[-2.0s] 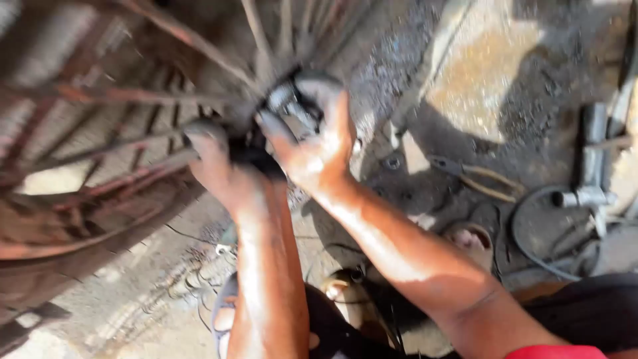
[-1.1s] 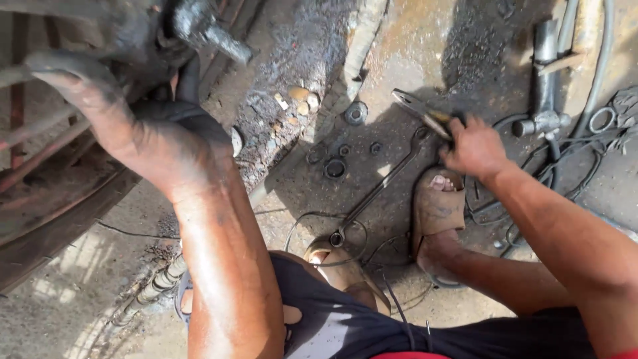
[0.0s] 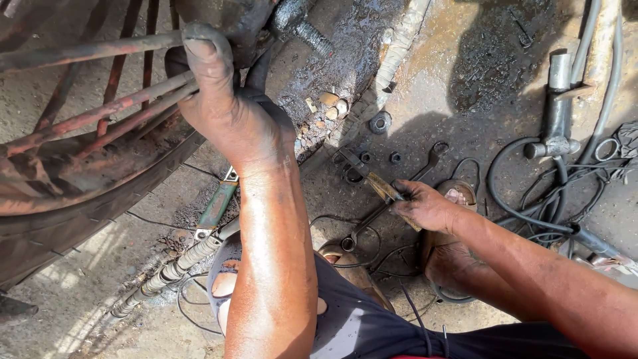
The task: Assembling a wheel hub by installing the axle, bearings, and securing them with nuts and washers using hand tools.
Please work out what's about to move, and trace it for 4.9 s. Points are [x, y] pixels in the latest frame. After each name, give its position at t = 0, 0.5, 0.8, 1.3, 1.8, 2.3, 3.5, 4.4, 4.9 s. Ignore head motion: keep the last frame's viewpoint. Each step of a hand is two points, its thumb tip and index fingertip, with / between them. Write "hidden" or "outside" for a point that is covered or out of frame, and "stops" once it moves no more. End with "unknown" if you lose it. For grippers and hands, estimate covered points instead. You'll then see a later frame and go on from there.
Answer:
yellow-handled pliers: [377, 185] [426, 163] [402, 125] [378, 78] [382, 78] [404, 133] [431, 150] stops
thin metal washer: [337, 156] [342, 122] [293, 62] [261, 15] [259, 22] hidden [279, 3] hidden hidden
dark round bearing ring: [353, 175] [353, 175] [353, 175] [353, 175] [353, 175] [353, 175] [350, 173] [292, 12] [293, 7]
left hand: [206, 44]/[184, 18] [201, 38]/[207, 16] [210, 38]/[186, 17] [210, 37]/[187, 15] [215, 32]/[181, 12] [214, 33]/[183, 7] [201, 21]/[196, 24] [210, 36]/[215, 17] [211, 39]/[191, 15]
right hand: [395, 210]/[393, 183] [469, 231]/[464, 219] [458, 200]/[442, 182] [442, 151]/[445, 138] [474, 156]/[453, 98] [461, 213]/[432, 185] [344, 195]/[356, 165] [287, 53]/[327, 4] [288, 42]/[318, 9]

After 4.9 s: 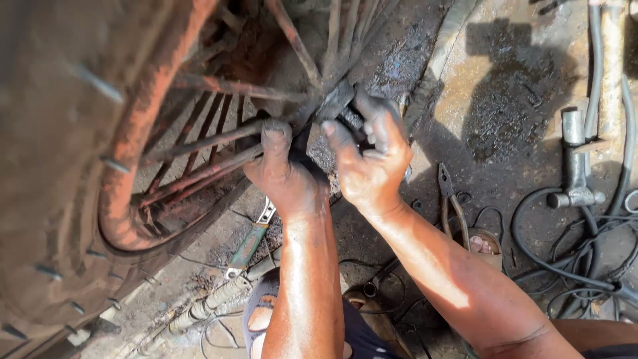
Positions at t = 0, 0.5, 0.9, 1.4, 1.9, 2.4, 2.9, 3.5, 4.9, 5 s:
thick metal cap washer: [401, 172] [401, 172] [401, 172] [401, 172] [401, 172] [401, 172] [400, 176] [367, 141] [369, 129] [360, 128]
left hand: [278, 126]/[260, 105] [282, 105]/[261, 103] [280, 108]/[262, 107] [280, 124]/[274, 118] [261, 136]/[269, 110] [271, 141]/[207, 105] [259, 140]/[260, 93] [263, 131]/[271, 120] [256, 132]/[268, 120] [258, 134]/[267, 119]
right hand: [330, 122]/[354, 99] [341, 128]/[359, 101] [335, 122]/[353, 97] [343, 132]/[368, 87] [428, 181]/[433, 174] [334, 213]/[335, 195] [405, 190]/[413, 163] [354, 161]/[387, 121] [352, 152]/[395, 113] [345, 152]/[382, 116]

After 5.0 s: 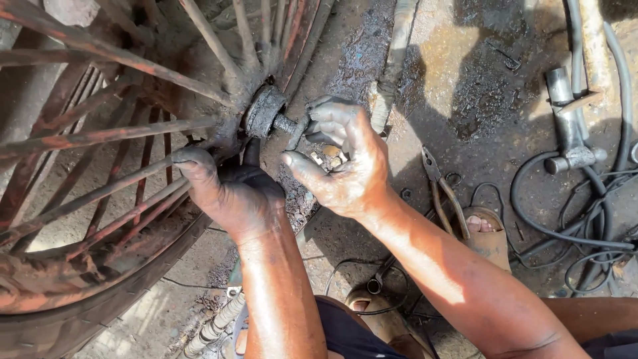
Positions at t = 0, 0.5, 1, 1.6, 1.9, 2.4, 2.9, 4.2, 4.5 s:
thick metal cap washer: [298, 133] [277, 118] stops
steel hex nut: [406, 193] [406, 193] [406, 193] [406, 193] [408, 194] [405, 195] [393, 196] [420, 186] [405, 178]
left hand: [190, 158]/[206, 139] [194, 159]/[211, 142] [184, 164]/[218, 149] [198, 169]/[216, 154] [184, 167]/[176, 121] [186, 163]/[177, 128] [188, 161]/[213, 148] [190, 167]/[168, 128] [182, 160]/[191, 124]
right hand: [288, 160]/[318, 116] [269, 150]/[297, 109] [317, 140]/[338, 125] [386, 221]/[383, 194] [383, 213]/[383, 191] [408, 207]/[394, 185] [385, 205]/[387, 181] [415, 192]/[413, 178] [416, 187]/[408, 165]

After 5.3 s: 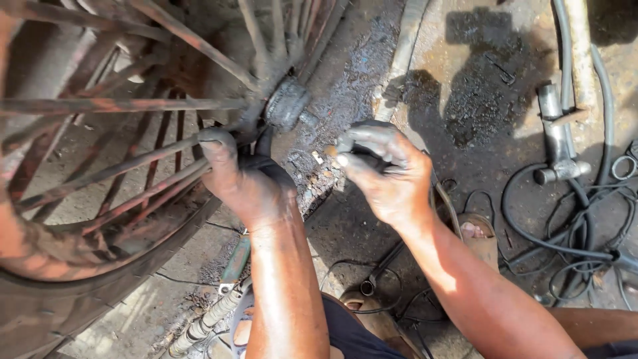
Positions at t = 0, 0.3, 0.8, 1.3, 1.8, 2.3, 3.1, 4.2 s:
steel hex nut: [345, 145] [317, 126] [317, 123] [317, 123] [316, 123] [314, 122] [312, 125] hidden
left hand: [214, 133]/[224, 130] [211, 126]/[223, 120] [215, 127]/[223, 120] [213, 125]/[220, 120] [219, 127]/[226, 124] [218, 131]/[226, 125] [213, 134]/[222, 124] [222, 145]/[225, 95]
right hand: [333, 162]/[350, 135] [318, 143]/[336, 117] [322, 128]/[320, 127] [345, 106]/[319, 141] [305, 135]/[317, 124] [309, 143]/[330, 113] [312, 128]/[324, 121] [322, 115]/[311, 138]

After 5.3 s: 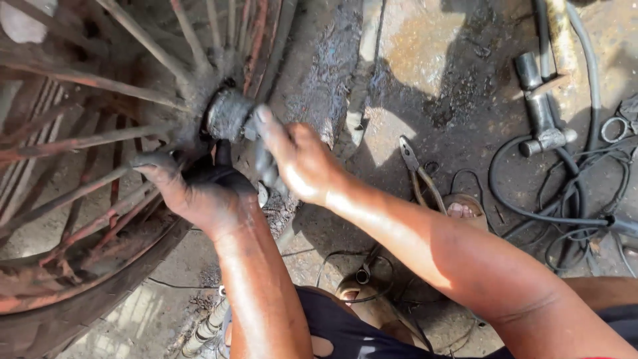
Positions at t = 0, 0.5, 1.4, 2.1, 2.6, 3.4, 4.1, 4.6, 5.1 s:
long offset ring wrench: [373, 255] [373, 255] [373, 255] [391, 258] [369, 273] [246, 243] [258, 93] [219, 133] [208, 185]
steel hex nut: [253, 127] [252, 126] [249, 132] [249, 132] [249, 132] [249, 132] [249, 132] [264, 129] [271, 127]
left hand: [144, 165]/[175, 150] [130, 169]/[145, 110] [151, 177]/[139, 135] [140, 167]/[154, 127] [148, 161]/[148, 136] [157, 159]/[152, 136] [162, 159]/[157, 137] [162, 145]/[154, 139] [163, 148]/[157, 147]
right hand: [265, 116]/[261, 172] [258, 112]/[255, 143] [393, 219]/[413, 214] [412, 240]/[405, 239] [420, 220]/[418, 217] [414, 164]/[412, 145] [346, 84]/[339, 65] [340, 106]/[331, 93] [321, 139]/[320, 150]

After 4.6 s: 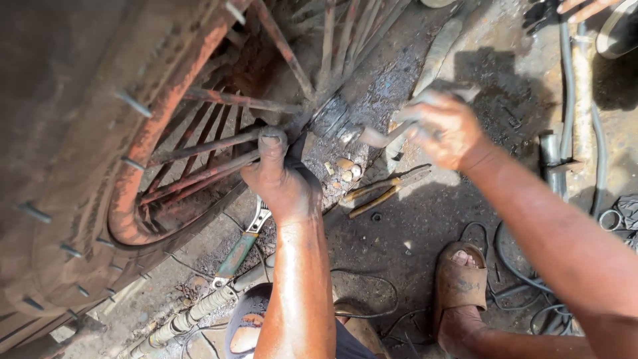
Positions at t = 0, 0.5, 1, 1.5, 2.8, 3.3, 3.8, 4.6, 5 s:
long offset ring wrench: [409, 122] [388, 163] [399, 175] [342, 174] [379, 160] [346, 184] [378, 166] [360, 169] [344, 184]
left hand: [269, 121]/[254, 114] [269, 123]/[254, 121] [273, 116]/[256, 111] [271, 117]/[262, 109] [275, 120]/[276, 112] [278, 123]/[270, 111] [280, 117]/[277, 110] [278, 110]/[279, 102] [273, 118]/[275, 108]
right hand: [410, 132]/[401, 118] [379, 156]/[371, 166] [397, 192]/[378, 197] [345, 178]/[334, 170] [380, 160]/[377, 159] [360, 183]/[342, 199] [379, 177]/[364, 173] [372, 176]/[350, 169] [355, 185]/[332, 174]

